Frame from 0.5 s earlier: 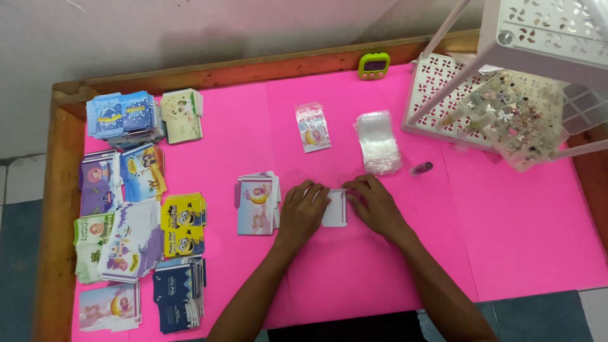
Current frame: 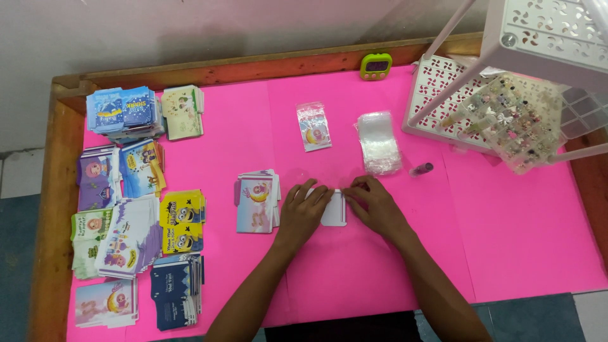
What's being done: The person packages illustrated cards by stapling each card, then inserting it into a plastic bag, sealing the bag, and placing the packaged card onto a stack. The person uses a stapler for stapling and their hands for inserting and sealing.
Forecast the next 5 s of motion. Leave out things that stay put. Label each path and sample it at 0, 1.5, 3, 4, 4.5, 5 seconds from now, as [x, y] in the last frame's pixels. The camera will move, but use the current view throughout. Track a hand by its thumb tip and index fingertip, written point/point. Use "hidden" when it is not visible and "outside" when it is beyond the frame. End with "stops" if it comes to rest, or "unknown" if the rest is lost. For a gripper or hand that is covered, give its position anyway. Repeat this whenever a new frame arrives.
right hand: [349, 199]/[345, 193] [334, 187]/[343, 197] [347, 191]/[357, 199] [344, 192]/[349, 190] [342, 199]/[341, 190] [342, 208]/[339, 200]

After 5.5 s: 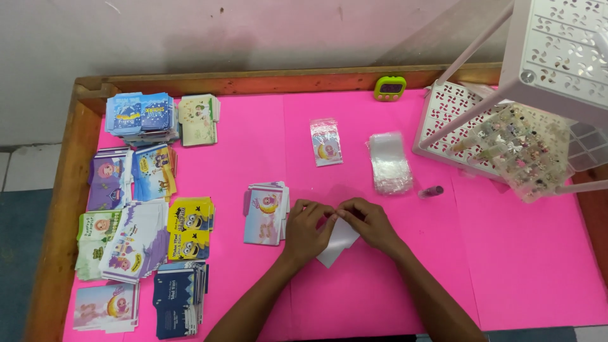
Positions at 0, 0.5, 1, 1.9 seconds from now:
white-backed illustrated card: [338, 239] [350, 227] [348, 230] [332, 217]
left hand: [335, 215]/[334, 215] [338, 215]/[338, 217] [341, 212]/[337, 215] [313, 199]/[315, 197]
right hand: [342, 213]/[338, 212] [354, 199]/[351, 201] [349, 201]/[347, 203] [356, 203]/[344, 200]

